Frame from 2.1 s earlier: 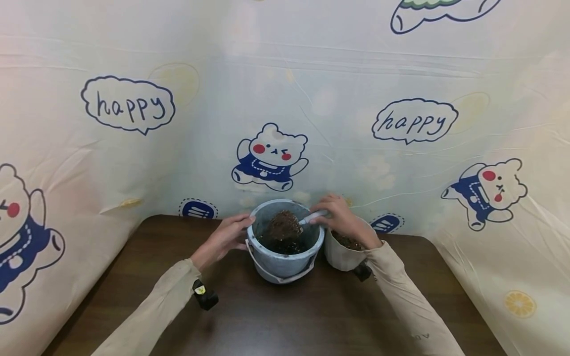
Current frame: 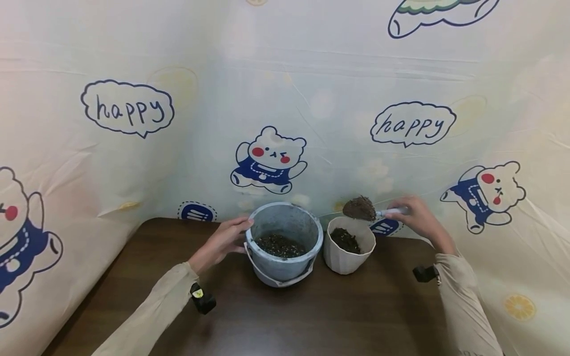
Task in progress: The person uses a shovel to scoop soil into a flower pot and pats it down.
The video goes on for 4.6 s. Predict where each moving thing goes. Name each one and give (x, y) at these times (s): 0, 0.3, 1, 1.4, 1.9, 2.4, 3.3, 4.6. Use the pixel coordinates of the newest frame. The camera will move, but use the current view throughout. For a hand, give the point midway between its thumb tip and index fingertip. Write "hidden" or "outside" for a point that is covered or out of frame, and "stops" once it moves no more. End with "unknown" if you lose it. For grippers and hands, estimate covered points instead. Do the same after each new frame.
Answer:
small light blue shovel: (374, 212) (378, 216) (374, 220) (372, 217) (353, 206) (324, 208) (287, 230) (280, 240)
right hand: (379, 214) (382, 217) (381, 218) (380, 209) (363, 203) (334, 206) (288, 214) (278, 234)

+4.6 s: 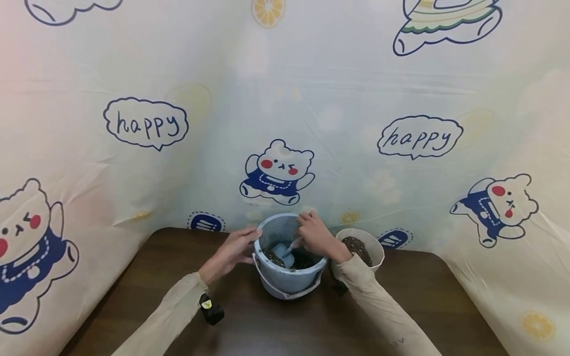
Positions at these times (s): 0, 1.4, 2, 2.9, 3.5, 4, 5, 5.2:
small light blue shovel: (288, 250) (289, 259) (292, 252) (308, 239) (317, 230) (333, 225) (376, 228) (378, 233)
right hand: (286, 244) (286, 255) (293, 245) (311, 234) (323, 229) (340, 225) (383, 229) (386, 231)

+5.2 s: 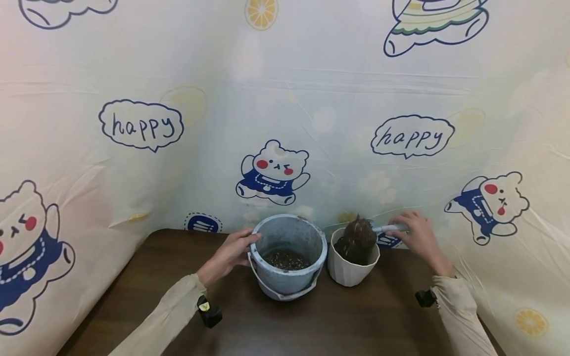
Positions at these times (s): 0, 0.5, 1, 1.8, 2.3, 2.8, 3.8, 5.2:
small light blue shovel: (373, 231) (374, 230) (367, 225) (318, 221) (297, 243) (298, 250) (294, 257) (293, 244)
right hand: (380, 229) (382, 226) (376, 222) (327, 217) (298, 230) (295, 234) (289, 253) (294, 237)

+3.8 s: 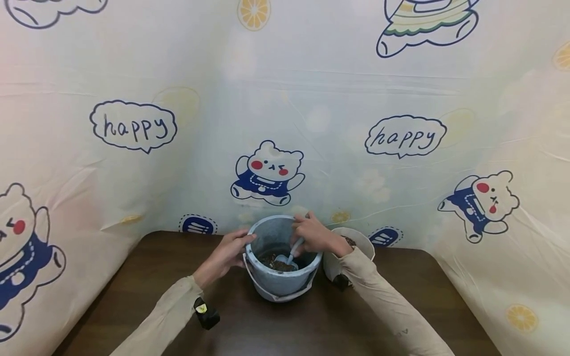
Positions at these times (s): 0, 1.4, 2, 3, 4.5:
small light blue shovel: (289, 258) (289, 244) (292, 237) (331, 225) (363, 221)
right hand: (284, 254) (290, 238) (295, 233) (335, 223) (371, 218)

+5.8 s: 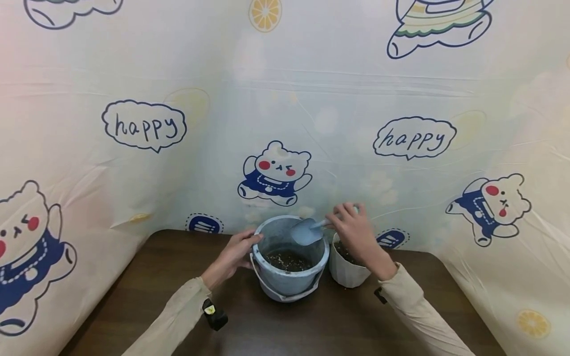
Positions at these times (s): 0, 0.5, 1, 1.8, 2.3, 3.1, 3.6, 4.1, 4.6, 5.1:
small light blue shovel: (314, 228) (298, 249) (295, 254) (291, 262) (290, 260) (296, 245) (305, 236) (324, 227) (357, 225) (376, 233)
right hand: (320, 221) (298, 234) (296, 245) (288, 256) (287, 253) (297, 239) (307, 231) (328, 226) (362, 225) (382, 229)

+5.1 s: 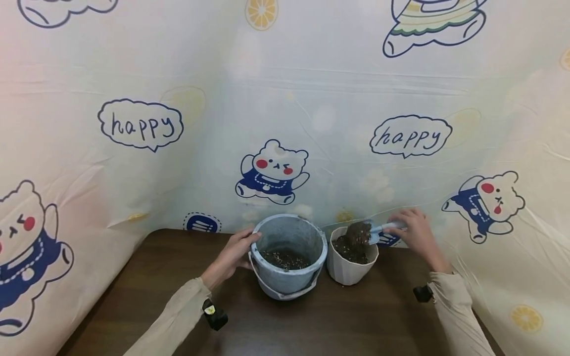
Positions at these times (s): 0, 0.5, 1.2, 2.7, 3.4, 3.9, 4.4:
small light blue shovel: (373, 231) (378, 221) (372, 249) (367, 235) (364, 246) (364, 251) (361, 250)
right hand: (379, 227) (386, 218) (379, 248) (376, 241) (371, 249) (374, 255) (368, 257)

